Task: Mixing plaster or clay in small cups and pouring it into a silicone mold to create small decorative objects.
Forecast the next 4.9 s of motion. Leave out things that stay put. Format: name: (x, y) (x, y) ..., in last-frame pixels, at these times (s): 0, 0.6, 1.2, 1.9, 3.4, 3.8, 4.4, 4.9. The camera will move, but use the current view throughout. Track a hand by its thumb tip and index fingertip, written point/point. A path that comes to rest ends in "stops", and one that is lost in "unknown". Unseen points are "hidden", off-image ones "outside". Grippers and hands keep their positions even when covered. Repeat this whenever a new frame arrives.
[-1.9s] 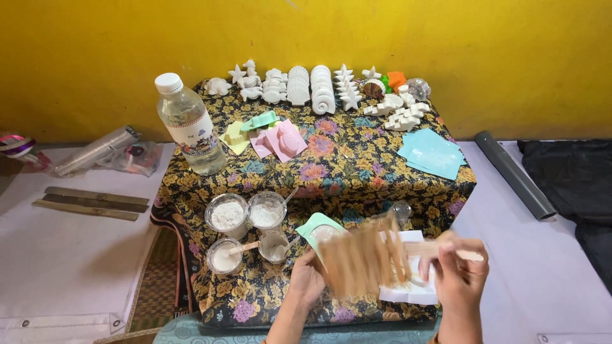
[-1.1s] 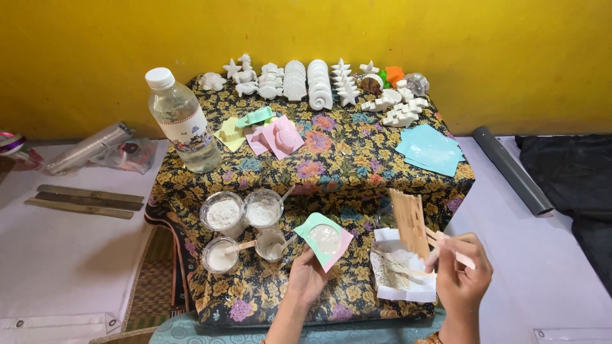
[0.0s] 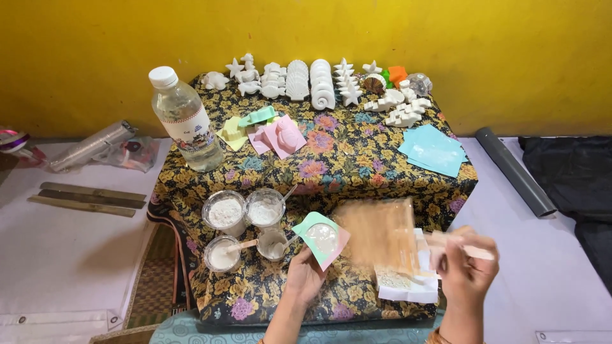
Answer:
popsicle stick fan panel: (376, 235) (376, 286) (383, 222) (382, 247) (353, 240) (352, 255) stops
wooden stick fan handle: (454, 246) (459, 262) (451, 244) (444, 248) (441, 236) (442, 239) (442, 215) (438, 161)
right hand: (453, 247)/(459, 245) (459, 254)/(461, 253) (449, 248)/(446, 249) (446, 252)/(447, 253) (449, 233)/(449, 235) (450, 234)/(451, 237) (451, 207)/(453, 207) (438, 156)/(462, 154)

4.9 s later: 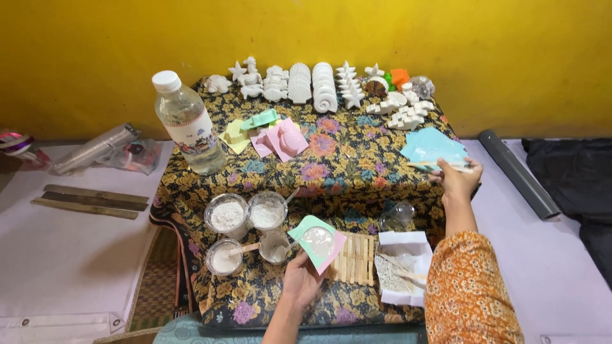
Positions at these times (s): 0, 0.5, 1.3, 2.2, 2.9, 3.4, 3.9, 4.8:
green and pink silicone mold: (318, 242) (319, 248) (316, 252) (315, 254) (317, 250) stops
popsicle stick fan panel: (354, 259) (354, 259) (352, 260) (399, 237) (403, 276) (410, 280) (396, 246) (385, 275)
left hand: (307, 251)/(313, 241) (307, 255)/(314, 246) (305, 261)/(310, 250) (303, 263)/(308, 252) (305, 259)/(311, 250) stops
right hand: (440, 162)/(465, 160) (399, 206)/(396, 204) (352, 261)/(366, 241) (417, 225)/(412, 211) (420, 256)/(412, 231) (422, 252)/(431, 249) (414, 251)/(421, 250) (408, 256)/(417, 251)

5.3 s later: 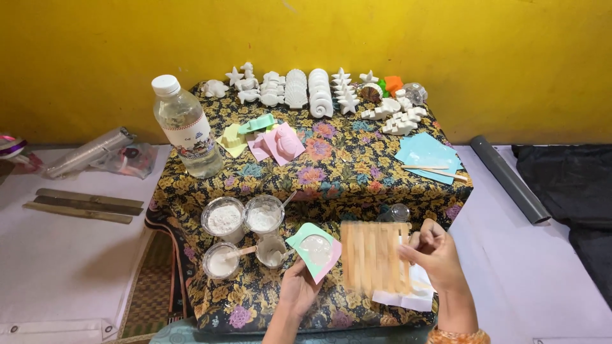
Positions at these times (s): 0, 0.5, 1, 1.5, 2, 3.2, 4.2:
green and pink silicone mold: (316, 250) (316, 250) (316, 250) (316, 250) (315, 249) (312, 248) (332, 247)
popsicle stick fan panel: (376, 257) (381, 248) (376, 254) (383, 256) (379, 264) (358, 265) (421, 284)
left hand: (304, 258)/(311, 248) (304, 259)/(309, 250) (304, 258)/(310, 249) (304, 258)/(310, 248) (304, 258)/(310, 249) (315, 261)/(319, 250) (330, 264)/(319, 251)
right hand: (404, 251)/(431, 245) (401, 246)/(430, 248) (407, 247)/(437, 251) (407, 245)/(435, 252) (407, 248)/(434, 254) (381, 240)/(411, 246) (444, 256)/(471, 268)

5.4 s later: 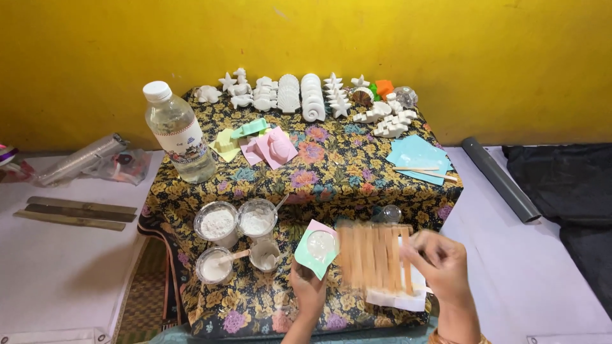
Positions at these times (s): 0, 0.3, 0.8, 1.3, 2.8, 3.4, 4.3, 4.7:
popsicle stick fan panel: (374, 256) (392, 236) (394, 231) (372, 241) (371, 286) (376, 240) (368, 256) (395, 229)
right hand: (409, 254)/(440, 267) (402, 240)/(429, 254) (401, 237)/(427, 252) (397, 234)/(425, 249) (395, 252)/(428, 263) (387, 246)/(416, 262) (401, 244)/(430, 260) (431, 227)/(450, 244)

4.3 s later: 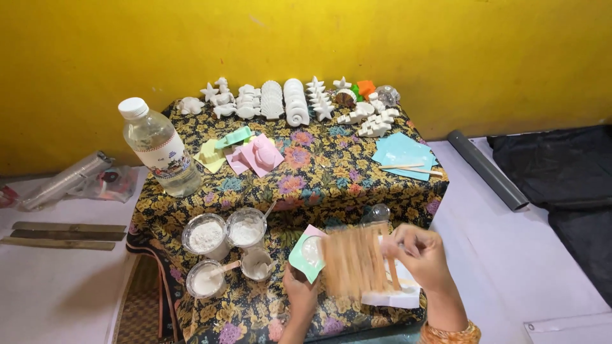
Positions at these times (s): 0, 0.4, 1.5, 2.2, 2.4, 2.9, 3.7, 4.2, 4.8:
green and pink silicone mold: (309, 252) (318, 253) (314, 262) (313, 260) (312, 259) (312, 258) (314, 283) (327, 279) (347, 274)
popsicle stick fan panel: (359, 259) (384, 230) (389, 177) stops
light blue sheet: (407, 154) (407, 154) (410, 152) (416, 130) (420, 132) (417, 138) (314, 253) (315, 254) (325, 269)
left hand: (320, 271)/(298, 253) (322, 271)/(295, 255) (301, 264)/(312, 261) (301, 261)/(312, 259) (299, 262)/(309, 259) (300, 259)/(310, 255) (310, 268)/(318, 258) (313, 274)/(321, 266) (326, 272)/(312, 274)
right hand: (389, 246)/(418, 259) (419, 226)/(437, 242) (416, 160)/(425, 147) (434, 128)/(435, 130) (441, 135)/(439, 128) (436, 140)/(436, 135) (334, 248)/(330, 247) (312, 291)/(296, 259) (370, 264)/(347, 258)

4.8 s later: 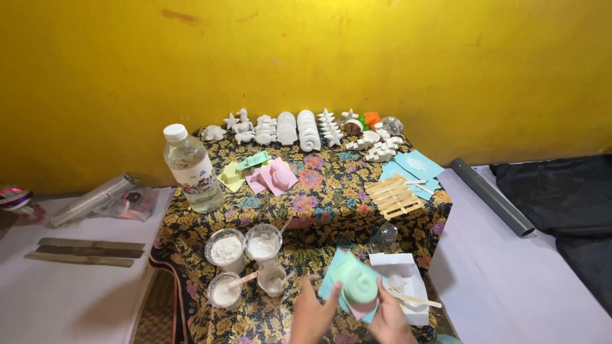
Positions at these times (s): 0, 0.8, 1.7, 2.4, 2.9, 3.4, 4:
green and pink silicone mold: (358, 285) (332, 201) (313, 170) stops
light blue sheet: (337, 279) (323, 207) (306, 174) (309, 179) stops
small plastic mixing cup with stirrer: (273, 280) (273, 280) (273, 280) (273, 280) (273, 280) (274, 288) (268, 295)
left hand: (338, 280)/(325, 284) (307, 295)/(311, 296) unknown
right hand: (379, 277)/(357, 272) (333, 203)/(332, 200) (313, 175)/(324, 168) (348, 258)/(344, 258) (298, 287)/(294, 259) (267, 302)/(274, 279) (269, 233)/(269, 226)

